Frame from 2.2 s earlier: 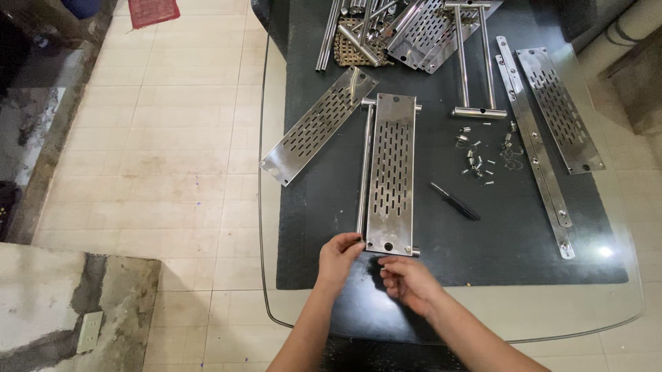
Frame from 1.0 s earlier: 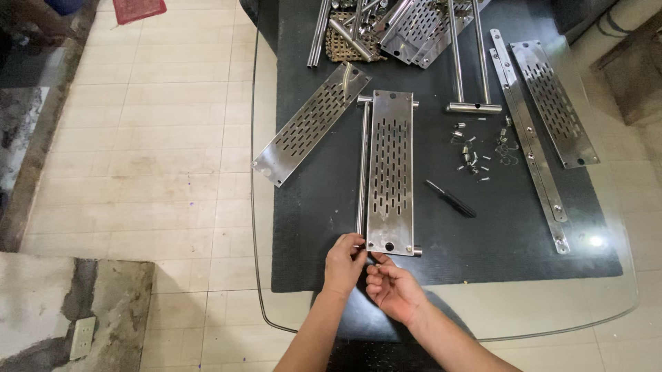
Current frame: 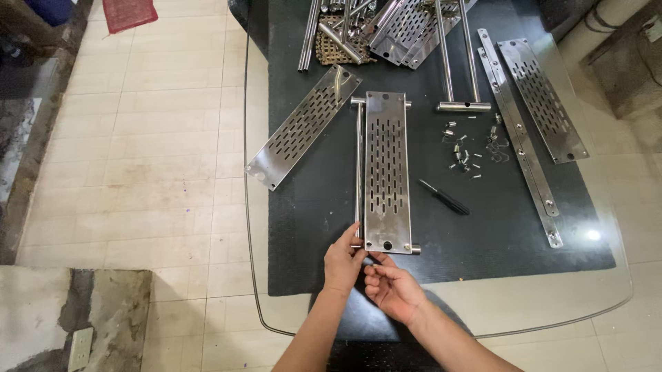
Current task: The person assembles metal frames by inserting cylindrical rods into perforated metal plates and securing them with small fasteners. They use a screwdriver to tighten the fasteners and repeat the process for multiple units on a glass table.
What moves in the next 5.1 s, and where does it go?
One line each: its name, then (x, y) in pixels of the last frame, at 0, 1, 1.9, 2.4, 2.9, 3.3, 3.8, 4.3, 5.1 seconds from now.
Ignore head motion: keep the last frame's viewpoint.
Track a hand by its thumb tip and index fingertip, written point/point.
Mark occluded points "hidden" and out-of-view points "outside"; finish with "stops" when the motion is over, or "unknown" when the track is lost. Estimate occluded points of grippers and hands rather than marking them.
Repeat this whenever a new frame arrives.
left hand: (364, 251)/(357, 223) (367, 249)/(364, 238) (372, 248)/(367, 240) (373, 249)/(367, 240) (369, 248)/(363, 225) stops
right hand: (376, 267)/(371, 253) (378, 265)/(371, 254) (377, 244)/(377, 241) (373, 244)/(377, 242) (370, 243)/(372, 241) (369, 245)/(374, 243) stops

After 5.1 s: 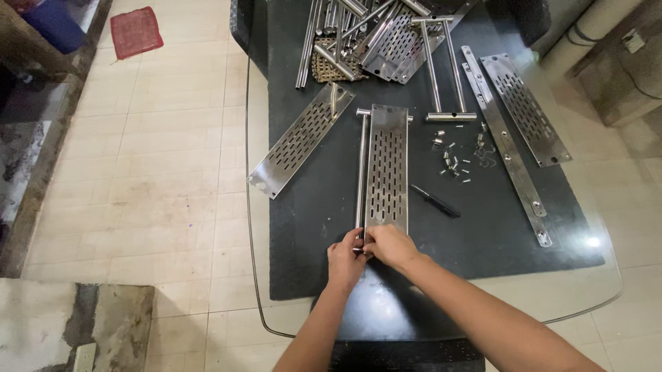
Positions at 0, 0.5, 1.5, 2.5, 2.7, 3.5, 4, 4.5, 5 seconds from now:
perforated steel shelf plate with attached rod frame: (387, 178) (386, 180) (360, 158) (373, 152) (375, 153) (370, 161) stops
left hand: (365, 255)/(362, 231) (366, 256)/(362, 234) (371, 201)/(363, 174) (403, 177)/(380, 132) (404, 181)/(379, 134) (358, 170)/(367, 145) (347, 168)/(361, 149) (343, 171)/(357, 156) (344, 178)/(358, 161)
right hand: (366, 249)/(370, 244) (367, 250)/(369, 246) (388, 181)/(393, 187) (413, 162)/(414, 169) (413, 167)/(414, 172) (390, 192)/(383, 175) (387, 198)/(375, 182) (383, 202)/(378, 188) (385, 208)/(382, 195)

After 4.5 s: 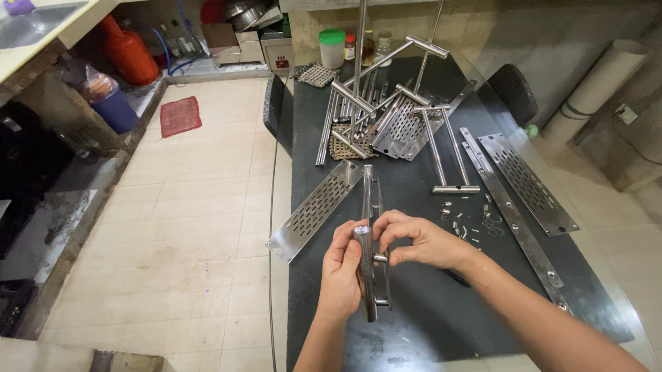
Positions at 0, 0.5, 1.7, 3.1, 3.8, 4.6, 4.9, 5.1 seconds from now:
perforated steel shelf plate with attached rod frame: (372, 232) (376, 234) (390, 247) (393, 257) stops
black-handled screwdriver: (457, 277) (457, 277) (457, 277) (453, 268) (439, 328) (380, 340) (369, 341) (367, 339)
left hand: (354, 240)/(366, 226) (355, 246)/(367, 231) (369, 332)/(360, 311) (382, 331)/(380, 327) (385, 333)/(379, 329) (385, 339)/(382, 332) stops
right hand: (390, 269)/(385, 256) (391, 275)/(388, 262) (385, 336)/(379, 324) (454, 279)/(455, 265) (441, 333)/(431, 319) (415, 344)/(399, 334) (417, 349)/(392, 344) (405, 338)/(397, 335)

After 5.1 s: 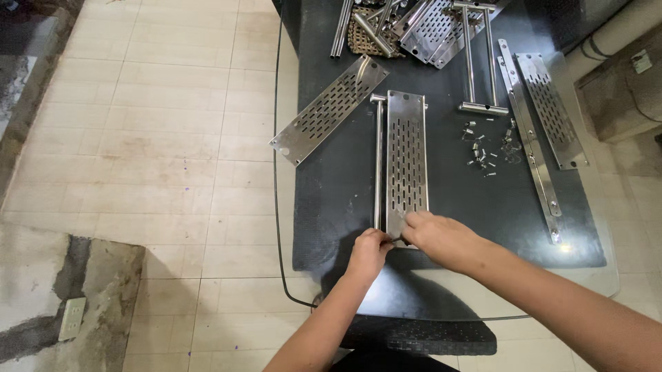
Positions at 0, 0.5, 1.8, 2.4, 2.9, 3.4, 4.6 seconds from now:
right hand: (423, 243)/(415, 240) (416, 240)/(406, 231) (409, 243)/(399, 227) (412, 241)/(404, 229) (406, 242)/(397, 229) (413, 241)/(404, 231) (417, 246)/(418, 243)

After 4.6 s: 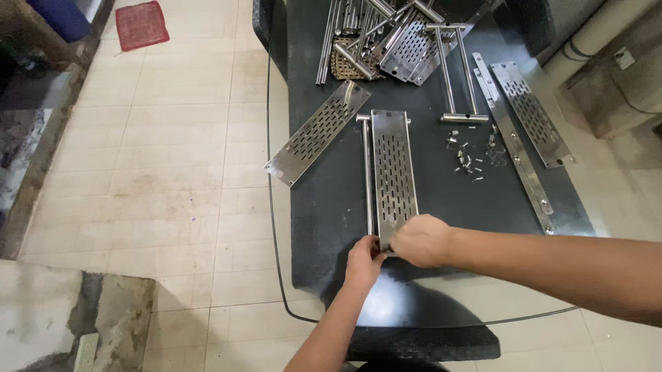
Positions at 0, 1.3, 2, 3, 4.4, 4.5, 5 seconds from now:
perforated steel shelf plate with attached rod frame: (393, 180) (412, 167) (425, 174) (389, 203) (384, 192) stops
black-handled screwdriver: (391, 249) (441, 213) (496, 190) (493, 200) (496, 184) (497, 184) (535, 176)
left hand: (383, 256)/(376, 240) (399, 239)/(391, 232) (419, 214)/(417, 210) (437, 223)/(429, 219) (295, 210)/(288, 208) (297, 204)/(289, 203) (308, 201)/(301, 205)
right hand: (411, 251)/(413, 248) (456, 232)/(446, 197) (509, 197)/(512, 187) (467, 216)/(469, 209) (482, 202)/(484, 188) (484, 206)/(484, 192) (470, 191)/(472, 186)

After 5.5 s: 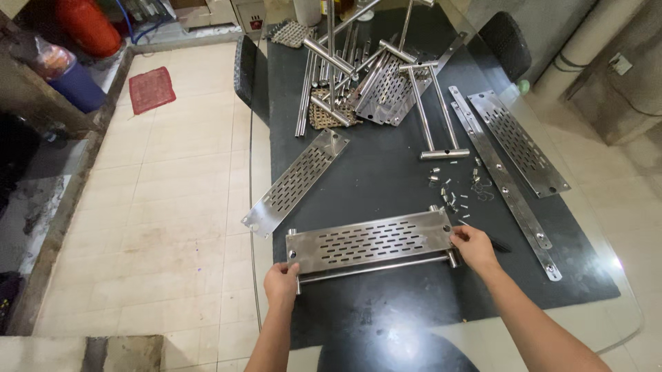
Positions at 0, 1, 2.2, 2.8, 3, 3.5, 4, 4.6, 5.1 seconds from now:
perforated steel shelf plate with attached rod frame: (370, 244) (375, 245) (389, 239) stops
tall steel rod frame with upright posts and crossbars: (362, 54) (362, 54) (362, 54) (374, 41) (372, 42) (370, 30) (353, 52) (378, 96) (372, 105)
left hand: (296, 264)/(290, 267) (284, 268)/(287, 273) (375, 219)/(350, 195) (333, 129)/(320, 119) (328, 137)/(316, 127) (331, 149)/(319, 141) (344, 162)/(313, 153) (350, 210)/(325, 195) (326, 213)/(320, 200)
right hand: (451, 237)/(453, 231) (452, 239)/(450, 239) (419, 200)/(418, 185) (337, 62)/(343, 47) (334, 68)/(339, 48) (345, 47)/(344, 32) (363, 106)/(355, 85) (370, 174)/(348, 141) (343, 172)/(331, 144)

